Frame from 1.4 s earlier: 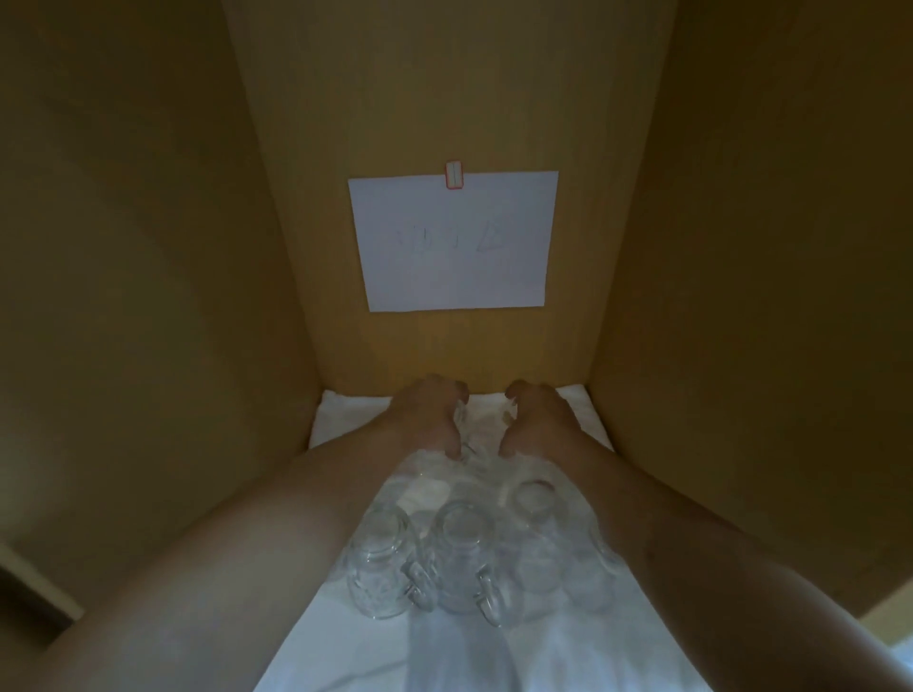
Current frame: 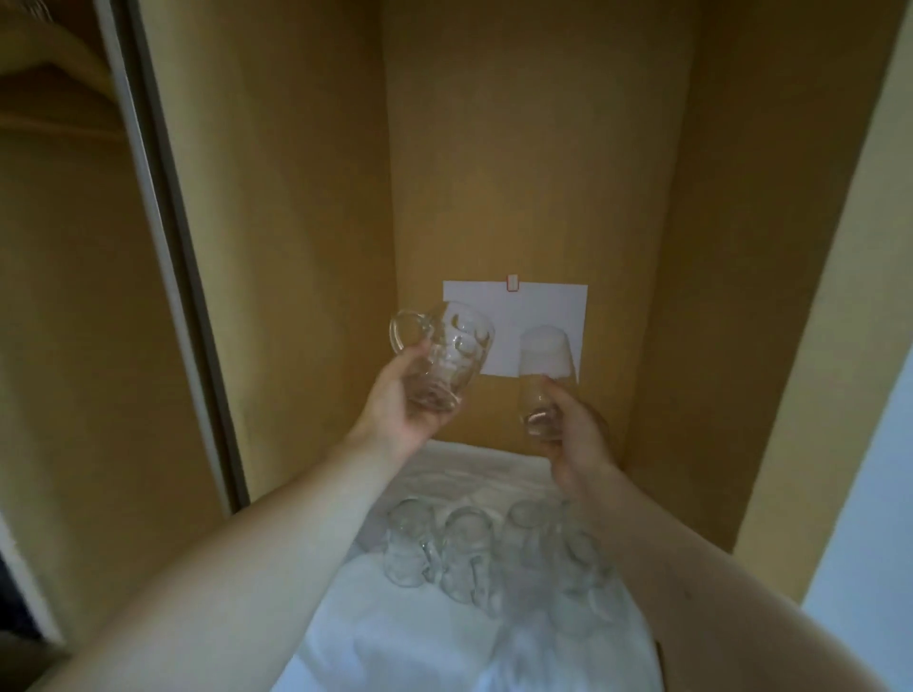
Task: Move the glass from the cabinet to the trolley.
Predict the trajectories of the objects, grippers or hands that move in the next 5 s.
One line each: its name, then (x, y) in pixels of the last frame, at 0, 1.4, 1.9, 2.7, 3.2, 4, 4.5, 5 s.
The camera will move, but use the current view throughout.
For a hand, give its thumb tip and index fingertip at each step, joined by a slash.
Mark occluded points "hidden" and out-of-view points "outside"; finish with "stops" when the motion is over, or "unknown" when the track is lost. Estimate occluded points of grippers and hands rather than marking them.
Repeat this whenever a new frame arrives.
dimpled glass mug with handle: (449, 357) (513, 586) outside hidden hidden hidden hidden hidden
tall smooth drinking glass: (545, 381) outside hidden hidden hidden hidden hidden hidden
left hand: (443, 345)/(447, 348) (510, 558)/(547, 573) outside unknown
right hand: (534, 380)/(532, 395) outside/(674, 690) unknown

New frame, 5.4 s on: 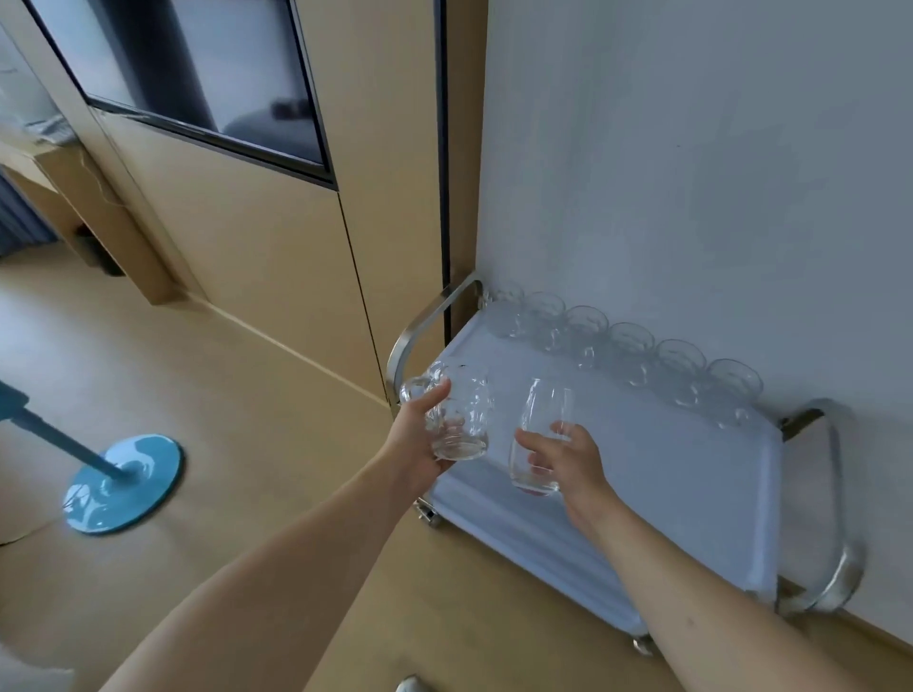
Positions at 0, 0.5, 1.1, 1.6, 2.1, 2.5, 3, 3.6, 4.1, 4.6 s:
dimpled glass mug with handle: (456, 412) (465, 407) (472, 375) (482, 363) (483, 366) (481, 386) (483, 374) (487, 343) stops
tall smooth drinking glass: (541, 435) (523, 423) (538, 383) (530, 367) (532, 367) (522, 378) (524, 383) (541, 363) (547, 354) (553, 360)
left hand: (460, 385)/(469, 398) (464, 377)/(450, 392) (487, 344)/(469, 361) (495, 344)/(466, 338) (489, 353)/(459, 338) (480, 382)/(453, 359) (480, 375)/(468, 329) (510, 333)/(467, 317) (518, 335)/(474, 317) (518, 333)/(472, 310)
right hand: (517, 432)/(546, 424) (500, 410)/(533, 416) (516, 372)/(544, 379) (509, 363)/(538, 361) (510, 369)/(538, 364) (499, 376)/(529, 374) (499, 381)/(533, 376) (514, 358)/(548, 362) (522, 350)/(552, 354) (526, 355)/(556, 359)

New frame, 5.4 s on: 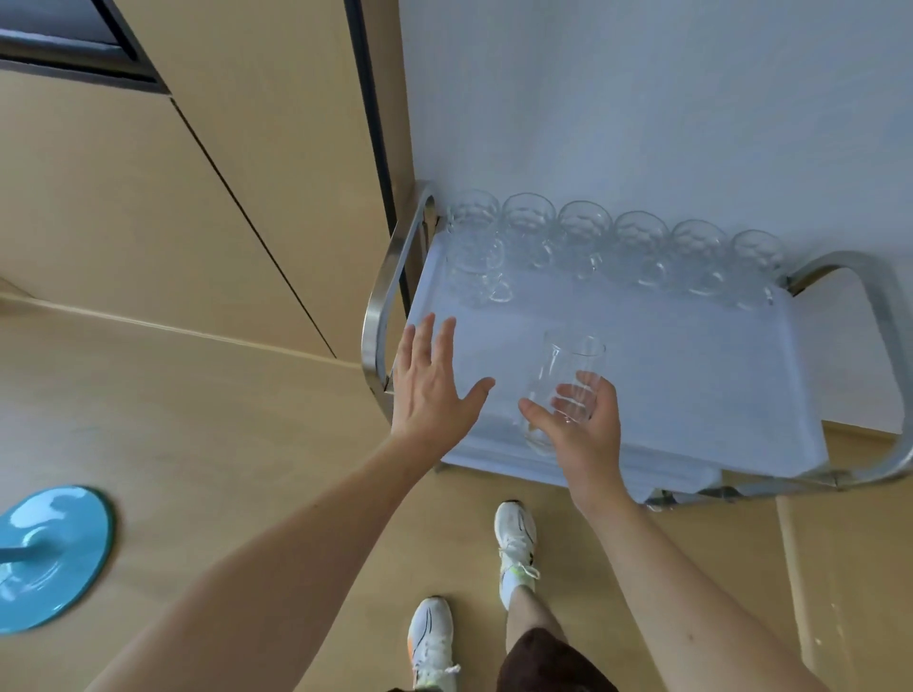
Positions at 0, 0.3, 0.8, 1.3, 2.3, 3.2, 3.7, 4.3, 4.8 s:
tall smooth drinking glass: (564, 391) (573, 483) (646, 568) (603, 507) (615, 425) (659, 360) (659, 344) (656, 344) (650, 364)
left hand: (488, 374)/(445, 315) (492, 449)/(453, 388) (557, 539)/(520, 486) (549, 490)/(527, 452) (570, 405)/(561, 383) (606, 392)/(600, 380) (607, 390)/(600, 379) (606, 391)/(600, 378) (613, 396)/(608, 373)
right hand: (522, 402)/(567, 372) (527, 482)/(575, 448) (591, 568)/(628, 525) (568, 506)/(600, 479) (589, 421)/(624, 403) (635, 355)/(673, 342) (637, 339)/(673, 327) (629, 352)/(679, 336) (622, 407)/(656, 386)

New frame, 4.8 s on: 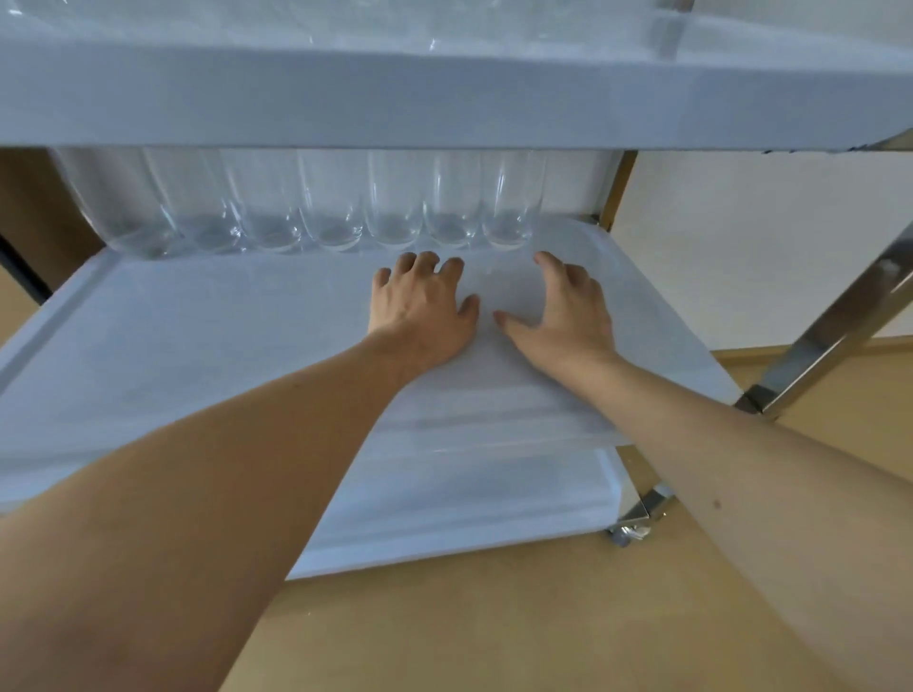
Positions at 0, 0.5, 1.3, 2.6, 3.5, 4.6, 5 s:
left hand: (473, 295)/(453, 265) (508, 356)/(472, 306) unknown
right hand: (497, 309)/(542, 255) (566, 390)/(602, 320) unknown

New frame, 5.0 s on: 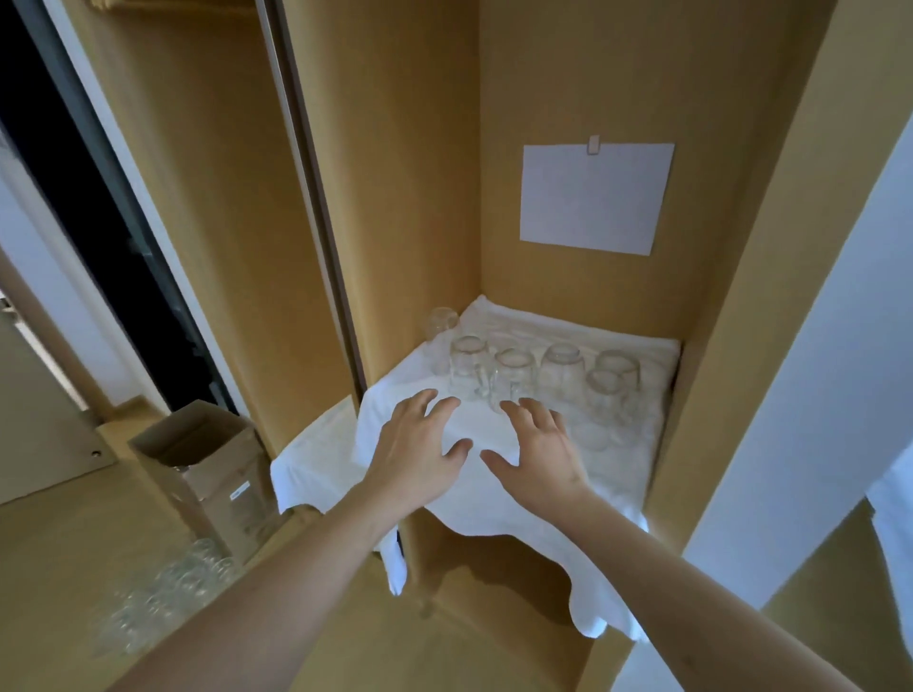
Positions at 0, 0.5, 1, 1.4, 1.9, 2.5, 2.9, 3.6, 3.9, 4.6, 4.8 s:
dimpled glass mug with handle: (618, 374) (618, 374) (618, 374) (618, 374) (617, 366) (522, 289) (522, 288) (577, 259) (584, 261) (547, 302) (555, 347)
tall smooth drinking glass: (442, 338) (442, 338) (442, 338) (442, 338) (442, 338) (448, 344) (451, 317) (493, 245) (506, 224) (488, 253) (498, 278)
left hand: (468, 434)/(455, 394) (487, 388)/(489, 357) (503, 358)/(516, 332) (547, 348)/(559, 320) (526, 330)/(533, 308) (449, 342)/(472, 320) (448, 316)/(473, 297) (495, 230)/(496, 248) (509, 208)/(506, 237) (506, 268)/(498, 242) (509, 312)/(519, 257)
right hand: (485, 449)/(504, 401) (501, 401)/(533, 369) (547, 363)/(585, 337) (604, 354)/(627, 333) (590, 379)/(604, 353) (504, 300)/(530, 264) (502, 295)/(531, 266) (568, 247)/(573, 252) (584, 240)/(570, 247) (497, 295)/(547, 275) (493, 339)/(566, 317)

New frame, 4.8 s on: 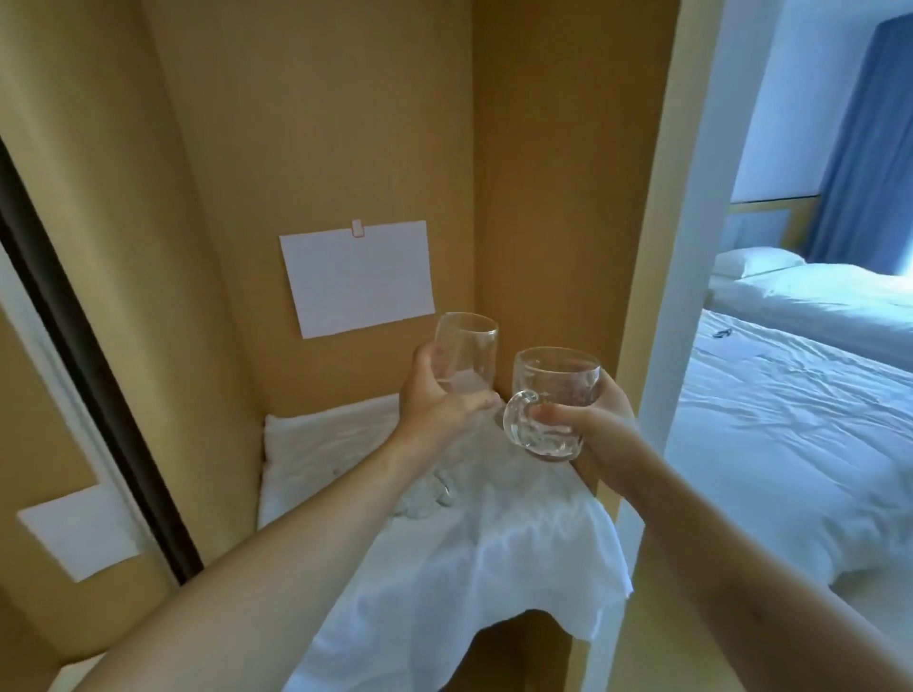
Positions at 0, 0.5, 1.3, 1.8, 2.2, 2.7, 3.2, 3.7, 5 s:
dimpled glass mug with handle: (552, 402) (837, 462) outside outside outside outside outside outside outside
tall smooth drinking glass: (462, 367) (716, 391) outside outside outside outside outside outside outside
left hand: (499, 393)/(448, 340) (767, 425)/(698, 353) outside outside outside outside outside outside outside
right hand: (531, 423)/(546, 372) (817, 481)/(840, 422) outside outside outside outside outside outside outside

